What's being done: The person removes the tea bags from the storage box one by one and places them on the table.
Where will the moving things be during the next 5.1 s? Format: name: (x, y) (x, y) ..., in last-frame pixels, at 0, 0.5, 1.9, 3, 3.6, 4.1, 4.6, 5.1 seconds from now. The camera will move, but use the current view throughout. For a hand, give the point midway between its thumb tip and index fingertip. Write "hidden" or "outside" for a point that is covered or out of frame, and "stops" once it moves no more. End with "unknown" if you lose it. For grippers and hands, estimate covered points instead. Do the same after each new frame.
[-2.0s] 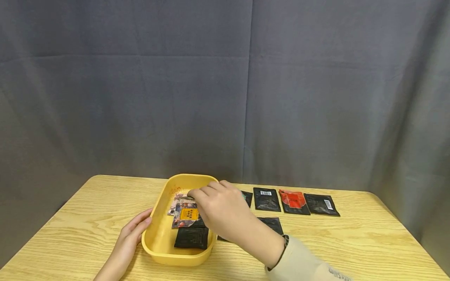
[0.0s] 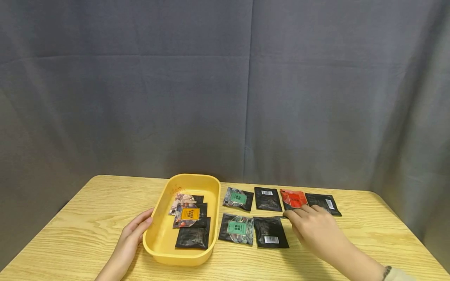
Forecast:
green-label tea bag: (282, 217) (296, 221) (299, 233) stops
right hand: (285, 211) (300, 215) (297, 237) (289, 233) (267, 231) (241, 223) (213, 219) (200, 211)

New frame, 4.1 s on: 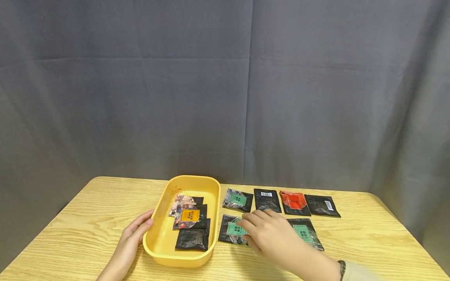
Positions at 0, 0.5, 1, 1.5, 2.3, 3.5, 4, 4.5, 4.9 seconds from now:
orange-label tea bag: (190, 217) (190, 217) (190, 217) (190, 217) (183, 217) hidden (197, 209) (210, 219) (229, 220)
right hand: (241, 225) (213, 220) (200, 212) (192, 212) (191, 216) (195, 197) (202, 203) (217, 209) (235, 213)

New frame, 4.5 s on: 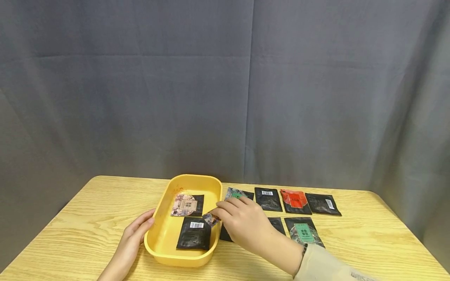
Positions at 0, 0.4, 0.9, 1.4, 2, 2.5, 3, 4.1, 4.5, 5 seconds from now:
orange-label tea bag: (212, 219) (230, 219) (248, 220) (265, 223) (286, 222) (306, 223) (323, 224) (327, 233) (329, 234) (334, 236)
right hand: (218, 208) (237, 212) (250, 212) (268, 216) (289, 217) (306, 218) (321, 217) (323, 230) (322, 234) (318, 228)

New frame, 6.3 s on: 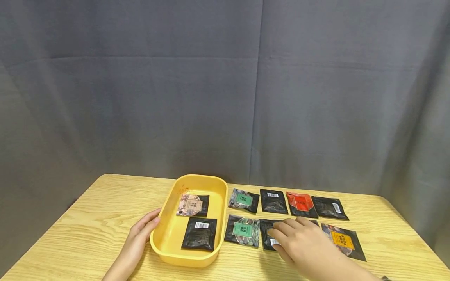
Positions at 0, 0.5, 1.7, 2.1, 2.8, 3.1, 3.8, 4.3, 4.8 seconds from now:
black tea bag with barcode: (200, 234) (200, 234) (200, 234) (200, 234) (191, 234) (192, 234) (188, 223) (184, 223) (185, 216)
right hand: (268, 234) (247, 230) (203, 222) (195, 229) (198, 235) (199, 235) (197, 225) (196, 223) (197, 216)

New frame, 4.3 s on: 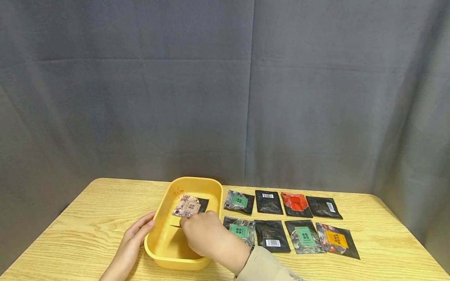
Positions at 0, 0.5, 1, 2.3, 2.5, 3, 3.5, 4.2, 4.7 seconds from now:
black tea bag with barcode: (178, 226) (179, 219) (186, 218) (224, 231) (228, 237) (234, 252) (230, 261) (230, 270) (230, 270)
right hand: (191, 226) (192, 219) (198, 214) (231, 228) (235, 232) (232, 260) (233, 262) (230, 274) (231, 271)

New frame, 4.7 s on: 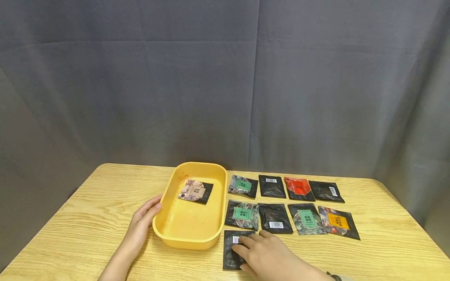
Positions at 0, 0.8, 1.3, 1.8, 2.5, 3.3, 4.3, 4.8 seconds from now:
pink floral tea bag: (195, 192) (195, 192) (195, 192) (195, 192) (188, 191) (188, 191) (184, 186) (184, 186)
right hand: (236, 252) (227, 237) (210, 223) (197, 201) (197, 190) (197, 189) (198, 185) (200, 182)

